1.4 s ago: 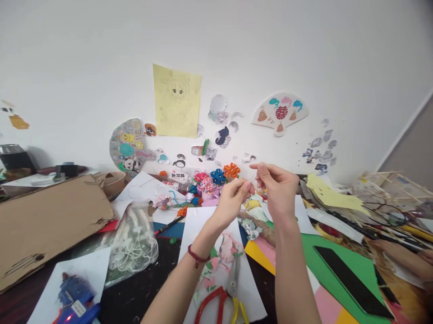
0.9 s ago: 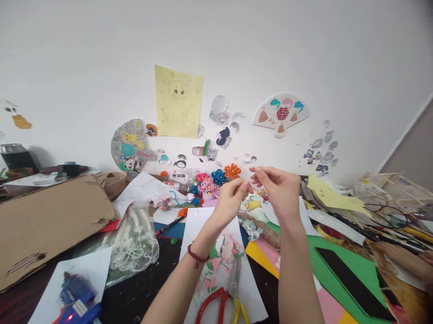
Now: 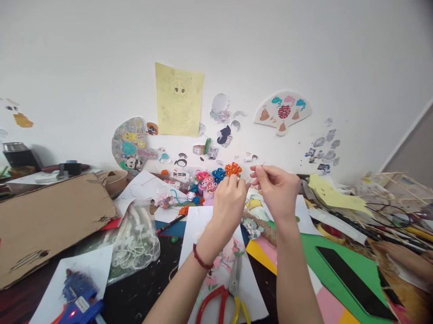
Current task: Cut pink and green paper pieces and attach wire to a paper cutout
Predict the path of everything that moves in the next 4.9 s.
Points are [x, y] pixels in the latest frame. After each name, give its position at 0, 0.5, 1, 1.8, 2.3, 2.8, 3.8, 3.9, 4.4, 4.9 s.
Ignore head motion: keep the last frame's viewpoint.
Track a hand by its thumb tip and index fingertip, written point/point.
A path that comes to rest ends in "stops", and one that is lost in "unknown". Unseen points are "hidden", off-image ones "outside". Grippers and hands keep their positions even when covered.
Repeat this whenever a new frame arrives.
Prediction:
thin metal wire: [252, 182] [253, 181] [254, 179] [254, 179] [254, 180] [258, 178] [262, 179] stops
left hand: [248, 185]/[241, 191] [243, 190]/[244, 195] [245, 191]/[243, 196] [239, 195]/[242, 198] [239, 194]/[243, 197] [237, 195]/[242, 198] [251, 192]/[245, 200] [251, 192]/[245, 200] [249, 192]/[246, 199] [246, 191]/[245, 199]
right hand: [258, 167]/[251, 168] [256, 169]/[251, 175] [262, 168]/[255, 173] [262, 168]/[255, 174] [262, 169]/[255, 173] [267, 168]/[260, 171] [272, 168]/[263, 170] stops

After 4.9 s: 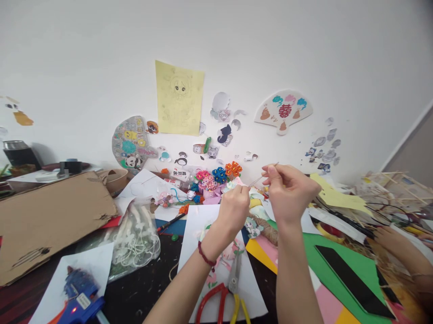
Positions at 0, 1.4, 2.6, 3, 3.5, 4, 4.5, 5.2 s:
thin metal wire: [261, 178] [256, 177] [264, 167] [264, 167] [263, 168] [250, 173] [234, 168] [246, 179]
left hand: [246, 190]/[245, 198] [252, 185]/[247, 194] [250, 180]/[251, 192] [246, 183]/[240, 189] [247, 184]/[244, 192] [235, 170]/[238, 183] [222, 162]/[229, 176] [260, 179]/[259, 188]
right hand: [272, 167]/[263, 170] [254, 168]/[253, 170] [258, 167]/[254, 168] [256, 167]/[254, 169] [256, 167]/[254, 169] [269, 163]/[264, 165] [245, 167]/[243, 169] [264, 186]/[263, 189]

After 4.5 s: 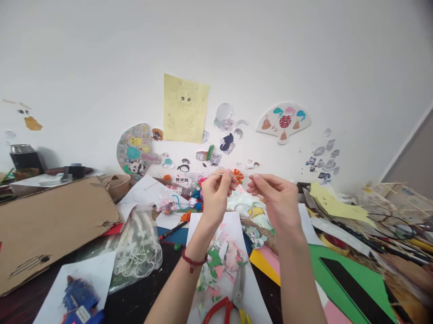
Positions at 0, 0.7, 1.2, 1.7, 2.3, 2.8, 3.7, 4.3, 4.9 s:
thin metal wire: [242, 176] [254, 188] [252, 189] [238, 178] [232, 177] [230, 176] [219, 175] stops
cartoon character paper cutout: [256, 238] [256, 238] [256, 238] [253, 235] [250, 233] [250, 221] [237, 204] [232, 203] [232, 202]
left hand: [231, 170]/[236, 184] [268, 188]/[267, 197] [270, 188]/[267, 197] [247, 177]/[245, 184] [245, 179]/[243, 188] [241, 178]/[240, 188] [237, 181]/[234, 188] [232, 178]/[229, 185] [229, 178]/[227, 186]
right hand: [253, 176]/[250, 178] [272, 195]/[272, 199] [278, 199]/[273, 201] [252, 232]/[256, 228] [249, 244]/[253, 235] [249, 216]/[253, 220] [246, 195]/[244, 190] [240, 200]/[241, 200] [239, 198]/[242, 196]

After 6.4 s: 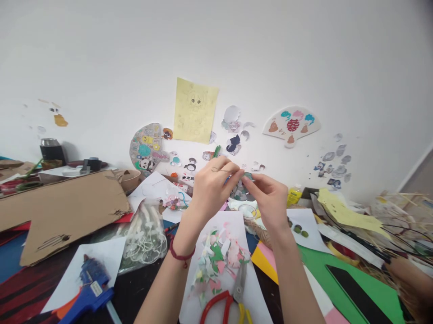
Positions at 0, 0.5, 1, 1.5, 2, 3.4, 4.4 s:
thin metal wire: [225, 171] [226, 178] [231, 191] [225, 216] [224, 221] [229, 217] [228, 211]
cartoon character paper cutout: [242, 184] [258, 180] [267, 182] [268, 187] [269, 187] [264, 187] [259, 187]
left hand: [242, 172]/[239, 176] [251, 176]/[254, 179] [256, 180]/[261, 183] [258, 184]/[264, 187] [260, 185]/[265, 188] [254, 185]/[259, 190] [247, 184]/[253, 186]
right hand: [244, 179]/[245, 178] [254, 181]/[255, 183] [261, 185]/[260, 186] [262, 187]/[261, 187] [264, 187]/[263, 188] [257, 189]/[256, 187] [254, 190]/[251, 187]

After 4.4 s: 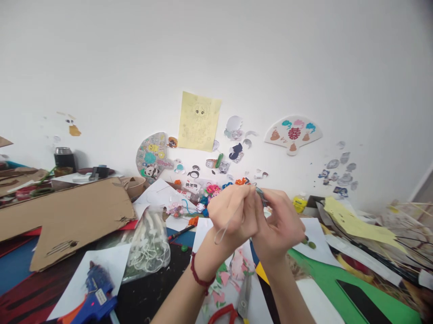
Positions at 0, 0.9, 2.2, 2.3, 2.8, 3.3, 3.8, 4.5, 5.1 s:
thin metal wire: [232, 218] [223, 218] [250, 234] [245, 234] [243, 235] [227, 214] [229, 229] [229, 237] [258, 248]
cartoon character paper cutout: [261, 194] [261, 189] [251, 188] [250, 187] [251, 187] [255, 187] [257, 187] [256, 188] [250, 189]
left hand: [250, 191]/[256, 193] [253, 190]/[257, 192] [256, 198]/[259, 198] [252, 195]/[258, 196] [251, 196]/[256, 198] [250, 191]/[255, 193] [251, 192]/[257, 194] [251, 194]/[257, 197] [257, 199]/[260, 199]
right hand: [257, 198]/[253, 194] [256, 196]/[256, 192] [258, 195]/[258, 186] [257, 196]/[257, 187] [257, 197]/[257, 185] [255, 193]/[259, 189] [256, 196]/[260, 189] [256, 196]/[260, 187] [258, 198]/[258, 190]

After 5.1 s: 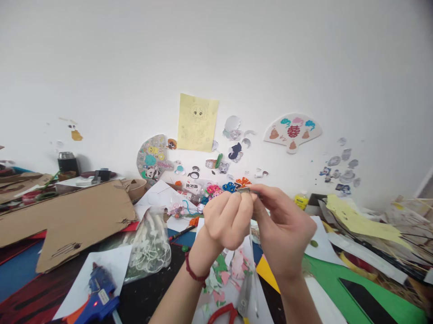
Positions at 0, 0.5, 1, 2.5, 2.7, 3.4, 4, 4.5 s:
thin metal wire: [252, 248] [254, 245] [247, 245] [230, 228] [234, 233] [243, 248] [228, 199] [227, 184]
cartoon character paper cutout: [244, 190] [244, 192] [245, 192] [254, 186] [253, 185] [248, 188] [254, 186] [257, 205]
left hand: [251, 199]/[254, 199] [249, 200]/[252, 200] [249, 201]/[252, 201] [254, 195]/[257, 200] [253, 194]/[257, 197] [252, 203]/[257, 199] [251, 188]/[254, 194] [252, 183]/[252, 200]
right hand: [252, 198]/[252, 190] [251, 197]/[248, 191] [253, 196]/[251, 189] [262, 193]/[259, 192] [260, 195]/[260, 193] [261, 196]/[256, 195] [265, 199]/[258, 191] [266, 198]/[268, 194]

